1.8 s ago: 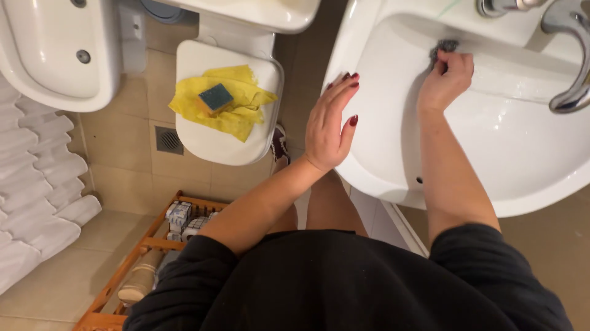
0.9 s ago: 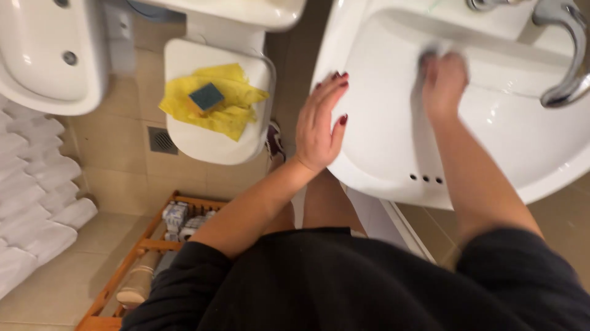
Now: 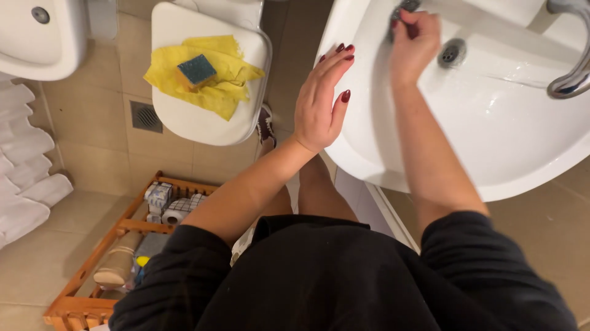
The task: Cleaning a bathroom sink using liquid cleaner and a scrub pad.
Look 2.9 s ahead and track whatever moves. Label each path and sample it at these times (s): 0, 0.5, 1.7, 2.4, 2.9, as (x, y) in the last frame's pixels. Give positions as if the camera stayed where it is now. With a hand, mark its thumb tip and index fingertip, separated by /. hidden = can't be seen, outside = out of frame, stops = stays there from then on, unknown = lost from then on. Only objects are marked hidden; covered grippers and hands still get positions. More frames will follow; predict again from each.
steel wool scrub pad: (402, 15) (466, 158) (380, 140) (457, 162) (441, 159)
right hand: (394, 30)/(398, 24) (452, 154)/(452, 154) (394, 151)/(392, 148) (452, 166)/(451, 148) (443, 165)/(437, 163)

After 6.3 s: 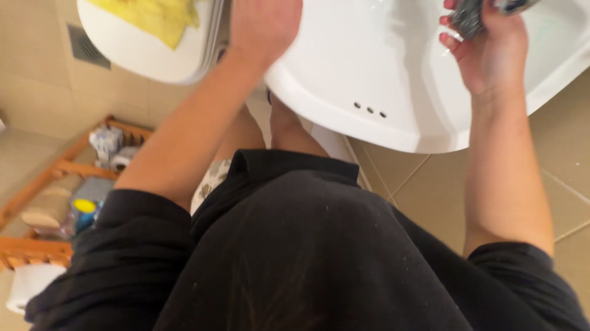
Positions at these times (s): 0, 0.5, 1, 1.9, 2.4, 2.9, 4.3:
steel wool scrub pad: (467, 17) (466, 93) (453, 98) (382, 97) (389, 100) hidden (390, 101)
right hand: (486, 2)/(466, 1) (472, 92)/(463, 86) (453, 102)/(459, 85) (386, 93)/(377, 95) (387, 99)/(404, 102) (385, 95)/(389, 94) (387, 99)/(395, 100)

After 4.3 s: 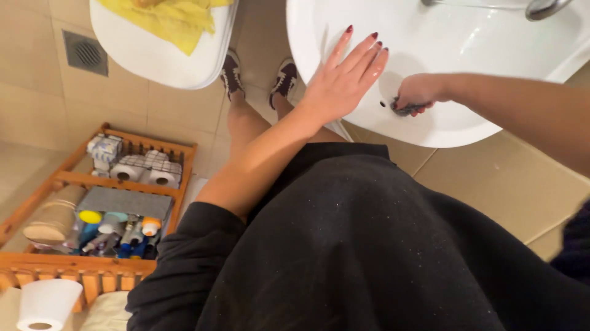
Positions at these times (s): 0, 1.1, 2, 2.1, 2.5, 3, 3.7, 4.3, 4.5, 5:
steel wool scrub pad: (404, 108) (394, 107) (411, 104) (413, 103) (421, 102) (395, 97) (382, 101) (391, 96) (391, 102) (399, 102)
left hand: (366, 74)/(386, 50) (368, 71)/(383, 54) (369, 75)/(383, 60) (369, 74)/(382, 59) (369, 72)/(382, 58) (367, 74)/(381, 60) (369, 70)/(383, 55) (366, 64)/(385, 40) (370, 64)/(388, 42) (369, 61)/(387, 37)
right hand: (401, 105)/(408, 107) (401, 104)/(404, 107) (401, 111)/(402, 111) (401, 112)/(400, 107) (413, 103)/(413, 104) (398, 101)/(396, 93) (389, 103)/(397, 102) (394, 97)/(402, 98) (396, 104)/(404, 105) (395, 102)/(404, 104)

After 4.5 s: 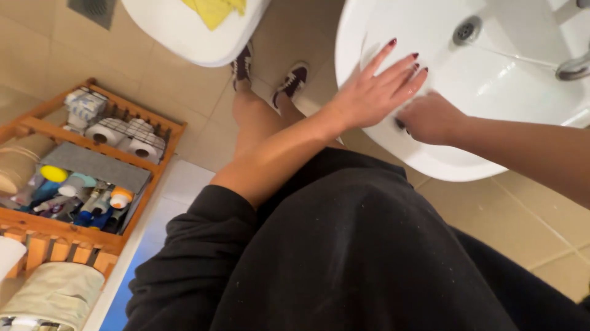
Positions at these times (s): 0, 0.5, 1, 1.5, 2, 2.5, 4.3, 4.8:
steel wool scrub pad: (401, 122) (410, 123) (403, 110) (405, 118) (412, 125) (408, 112) (520, 60) (505, 67)
right hand: (406, 125)/(413, 127) (406, 122)/(414, 127) (407, 119)/(414, 123) (410, 121)/(402, 113) (411, 120)/(407, 115) (405, 118)/(404, 112) (545, 51)/(541, 44) unknown

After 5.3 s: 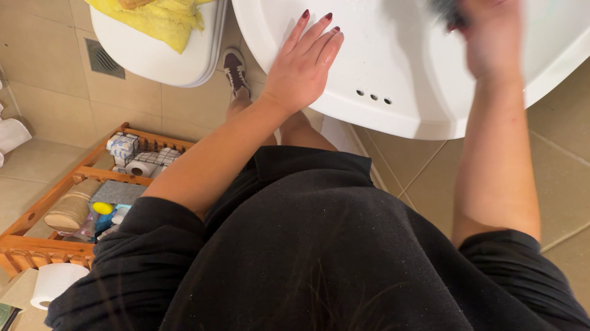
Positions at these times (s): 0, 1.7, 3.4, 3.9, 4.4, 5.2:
steel wool scrub pad: (449, 12) hidden hidden hidden outside outside

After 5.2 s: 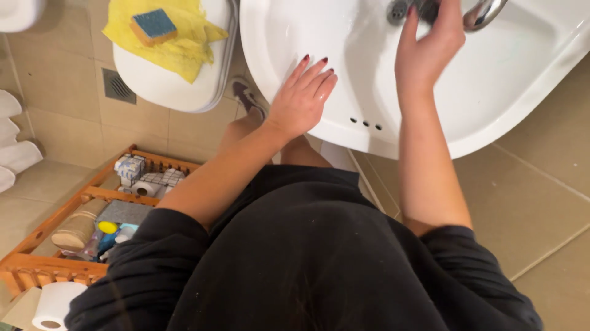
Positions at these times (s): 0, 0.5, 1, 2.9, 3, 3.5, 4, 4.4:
steel wool scrub pad: (428, 10) outside outside hidden hidden outside hidden hidden
left hand: (323, 91)/(333, 78) (303, 66)/(321, 47) (287, 26)/(304, 1) (279, 19)/outside (274, 18)/outside (269, 15)/outside (266, 21)/outside (263, 21)/outside
right hand: (405, 15)/(415, 2) outside outside unknown

